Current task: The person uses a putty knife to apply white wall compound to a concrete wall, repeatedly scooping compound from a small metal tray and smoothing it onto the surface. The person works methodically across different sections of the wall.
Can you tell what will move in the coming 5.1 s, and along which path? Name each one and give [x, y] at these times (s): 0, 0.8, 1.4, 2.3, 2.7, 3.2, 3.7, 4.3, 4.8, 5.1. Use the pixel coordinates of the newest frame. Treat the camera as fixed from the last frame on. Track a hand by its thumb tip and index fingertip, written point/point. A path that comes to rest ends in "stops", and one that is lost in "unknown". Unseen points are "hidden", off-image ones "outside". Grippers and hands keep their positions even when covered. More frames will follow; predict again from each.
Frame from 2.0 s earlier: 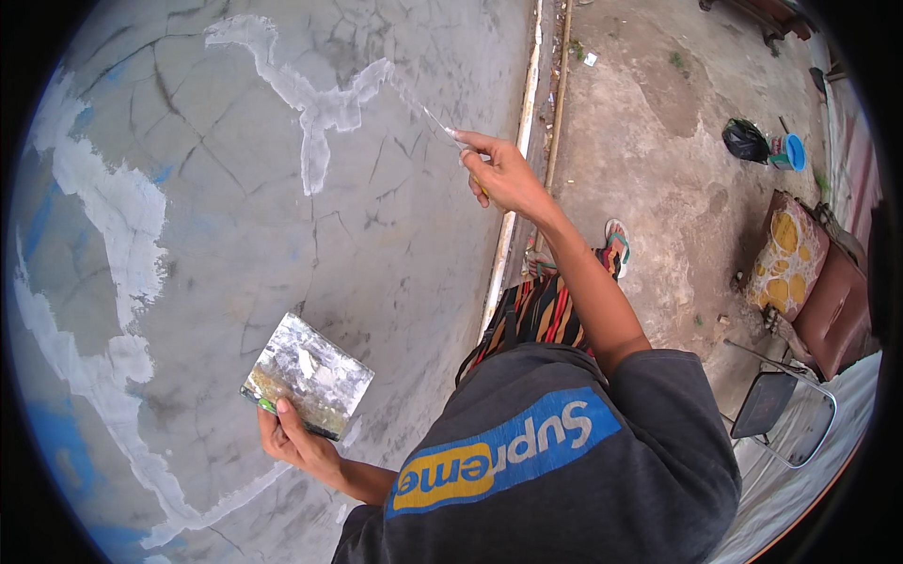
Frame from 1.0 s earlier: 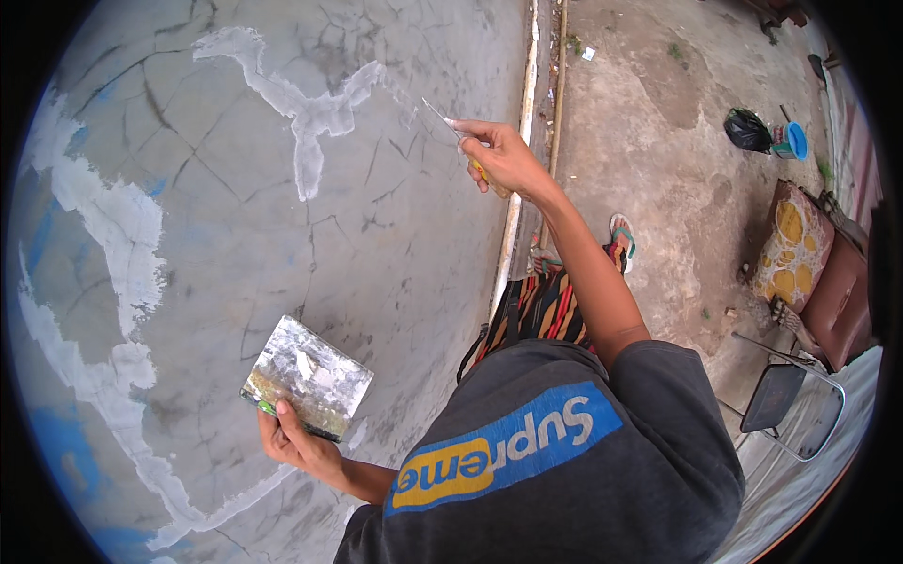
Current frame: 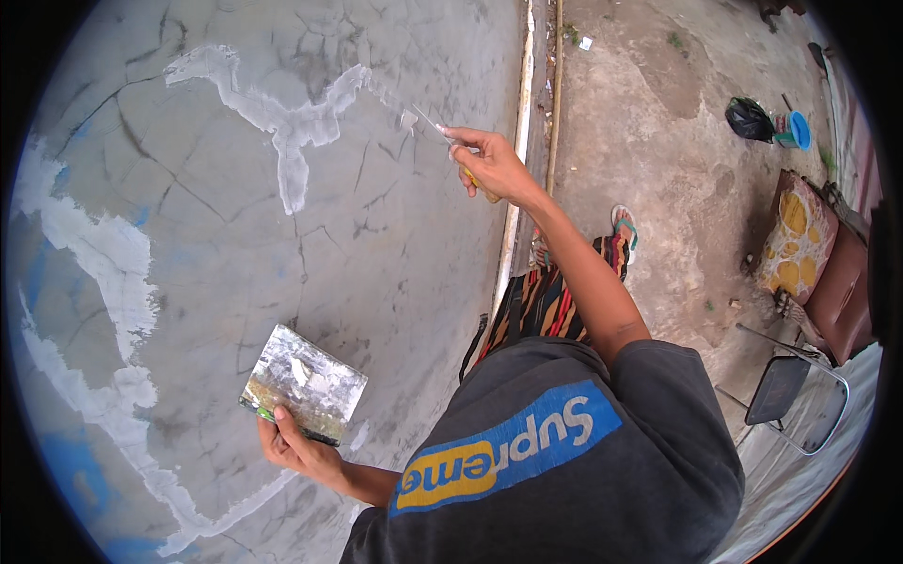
putty knife with yellow handle: [440, 131] [440, 173] [451, 144] [450, 176] [429, 197] [438, 172] [442, 171] [475, 161] [442, 182] [403, 237]
right hand: [455, 151]/[439, 131] [457, 184]/[441, 165] [457, 171]/[446, 150] [460, 185]/[446, 165] [435, 215]/[425, 191] [451, 190]/[440, 172] [458, 175]/[445, 162] [478, 172]/[473, 158] [445, 206]/[440, 178] [425, 267]/[407, 236]

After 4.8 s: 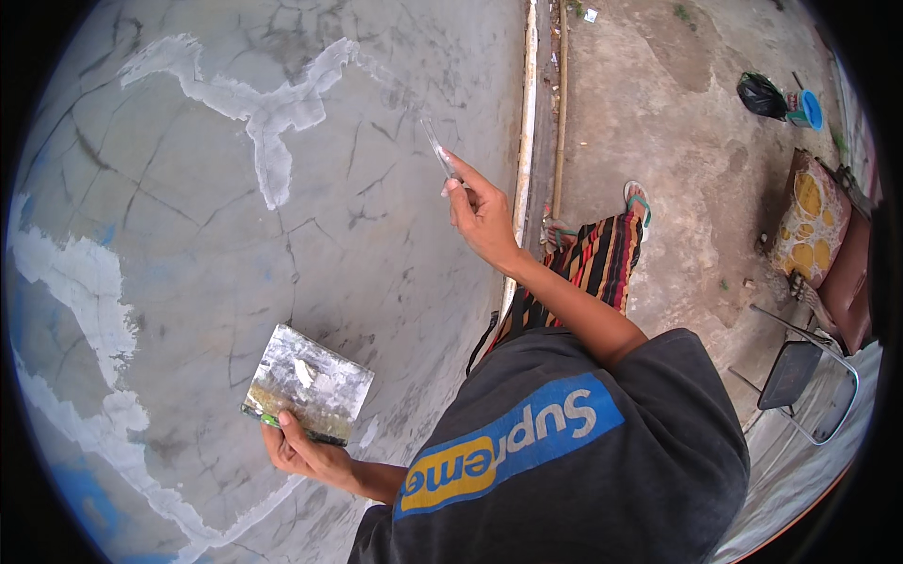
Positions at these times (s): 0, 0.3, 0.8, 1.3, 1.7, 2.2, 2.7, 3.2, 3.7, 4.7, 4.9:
putty knife with yellow handle: [444, 159] [404, 218] [358, 206] [349, 204] [353, 212] [354, 202] [332, 199] [338, 191] [339, 207] [361, 198] [329, 210]
left hand: [276, 413]/[281, 397] [273, 406]/[281, 390] [274, 401]/[282, 387] [277, 404]/[287, 390] [274, 400]/[283, 383] [278, 396]/[283, 380] [279, 395]/[283, 381] [283, 395]/[288, 381] [282, 395]/[287, 381] [283, 390]/[290, 375] [285, 392]/[296, 383]
right hand: [448, 185]/[442, 155] [428, 250]/[408, 217] [401, 207]/[364, 205] [396, 185]/[352, 205] [418, 198]/[366, 215] [419, 203]/[363, 208] [395, 147]/[337, 196] [402, 141]/[340, 189] [412, 207]/[351, 216] [395, 244]/[364, 199] [350, 261]/[327, 212]

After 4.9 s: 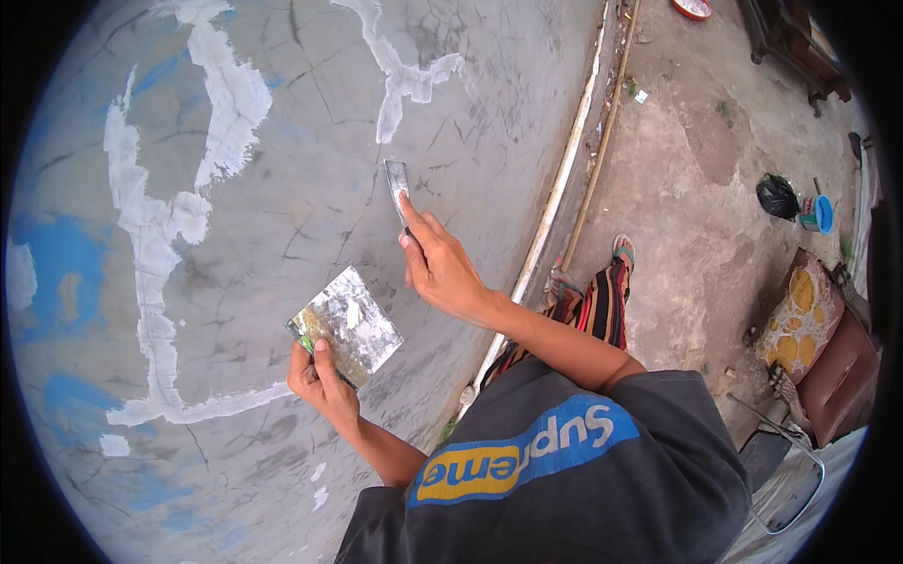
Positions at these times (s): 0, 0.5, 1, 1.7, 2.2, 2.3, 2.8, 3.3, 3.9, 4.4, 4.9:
putty knife with yellow handle: [401, 195] [412, 174] [387, 181] [410, 171] [397, 170] [388, 190] [384, 188] [389, 206] [410, 151] [412, 147] [404, 142]
right hand: [405, 241]/[398, 196] [429, 211]/[417, 176] [383, 233]/[383, 182] [414, 220]/[406, 176] [407, 213]/[396, 172] [399, 234]/[385, 194] [395, 236]/[382, 189] [415, 249]/[390, 212] [446, 172]/[409, 158] [452, 169]/[412, 156] [448, 162]/[405, 146]

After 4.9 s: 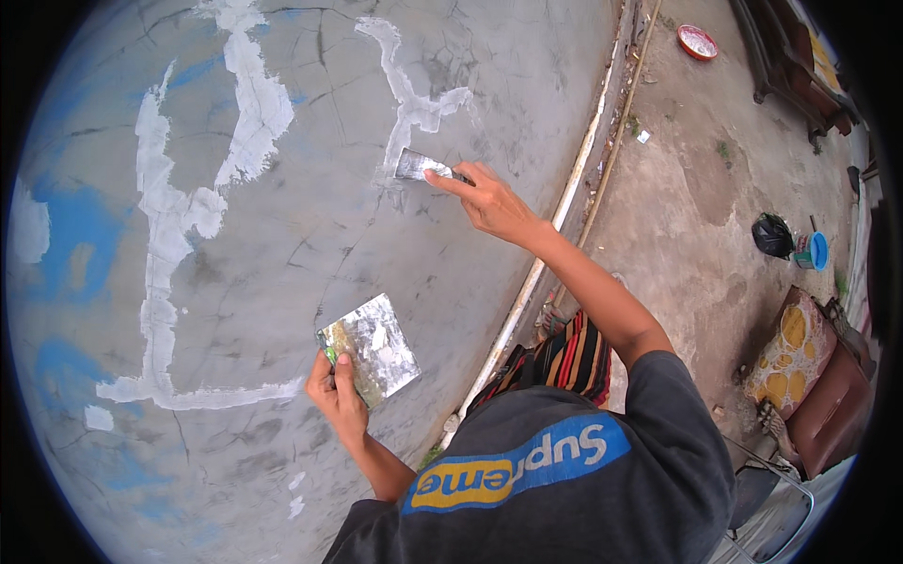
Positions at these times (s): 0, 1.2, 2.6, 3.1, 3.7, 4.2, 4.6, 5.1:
putty knife with yellow handle: [426, 169] [396, 223] [388, 203] [387, 223] [382, 201] [381, 208] [378, 214] [384, 193]
right hand: [466, 193]/[429, 173] [403, 267]/[398, 217] [409, 240]/[390, 208] [411, 258]/[391, 226] [409, 239]/[386, 205] [401, 250]/[385, 208] [402, 256]/[387, 212] [402, 240]/[383, 203]

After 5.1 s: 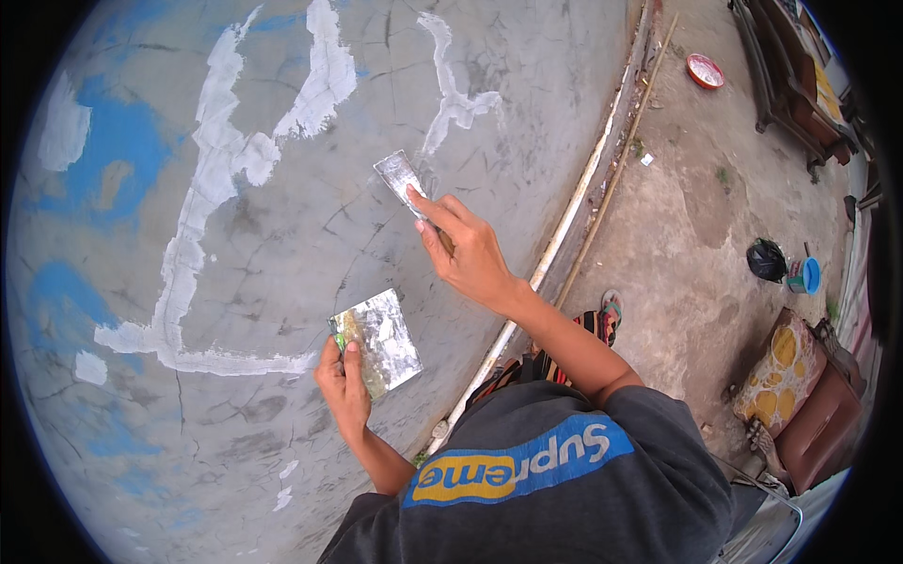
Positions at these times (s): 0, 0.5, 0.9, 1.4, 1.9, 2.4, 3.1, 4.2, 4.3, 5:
putty knife with yellow handle: [406, 186] [403, 196] [403, 199] [410, 199] [447, 228] [447, 295] [593, 277] [656, 225] [654, 220] [661, 205]
flat metal tray with green edge: [377, 341] [378, 341] [383, 340] [384, 342] [380, 335] [424, 320] [504, 299] [584, 255] [582, 251] [564, 233]
left hand: [349, 341]/[355, 342] [351, 341]/[359, 334] [354, 337]/[362, 333] [357, 340]/[364, 334] [346, 337]/[354, 323] [391, 312]/[407, 301] [471, 298]/[486, 279] [548, 255]/[563, 236] [546, 252]/[563, 232] [532, 231]/[543, 216]
right hand: [419, 233]/[406, 195] [429, 234]/[411, 204] [429, 237]/[411, 208] [435, 230]/[417, 203] [470, 252]/[453, 225] [485, 312]/[452, 296] [623, 285]/[596, 276] [672, 209]/[672, 243] [670, 206]/[669, 239] [675, 187]/[678, 216]

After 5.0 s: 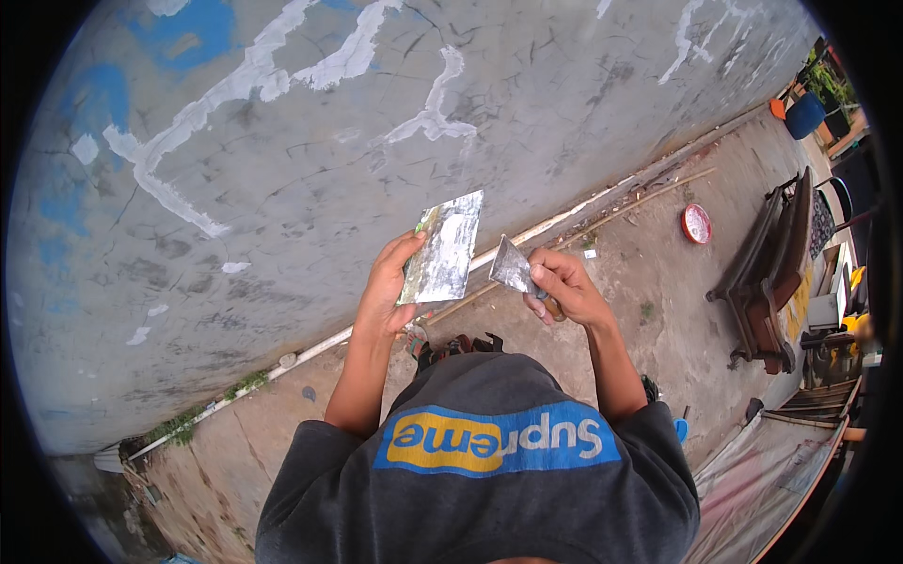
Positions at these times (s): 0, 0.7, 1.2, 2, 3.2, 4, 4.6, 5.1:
putty knife with yellow handle: [518, 274] [506, 285] [528, 244] [488, 252] [409, 190] [373, 158] [376, 158] [381, 160]
flat metal tray with green edge: [442, 250] [449, 255] [432, 256] [444, 255] [297, 288] [185, 297] stops
left hand: [420, 234]/[437, 230] [427, 239]/[445, 235] [412, 232]/[420, 231] [425, 234]/[427, 237] [278, 269]/[291, 267] [158, 272]/[161, 269] stops
right hand: [534, 268]/[529, 290] [517, 277]/[518, 299] [562, 258]/[548, 239] [521, 263]/[510, 255] [403, 212]/[415, 182] [362, 193]/[369, 163] [371, 199]/[373, 165] [376, 194]/[381, 164]

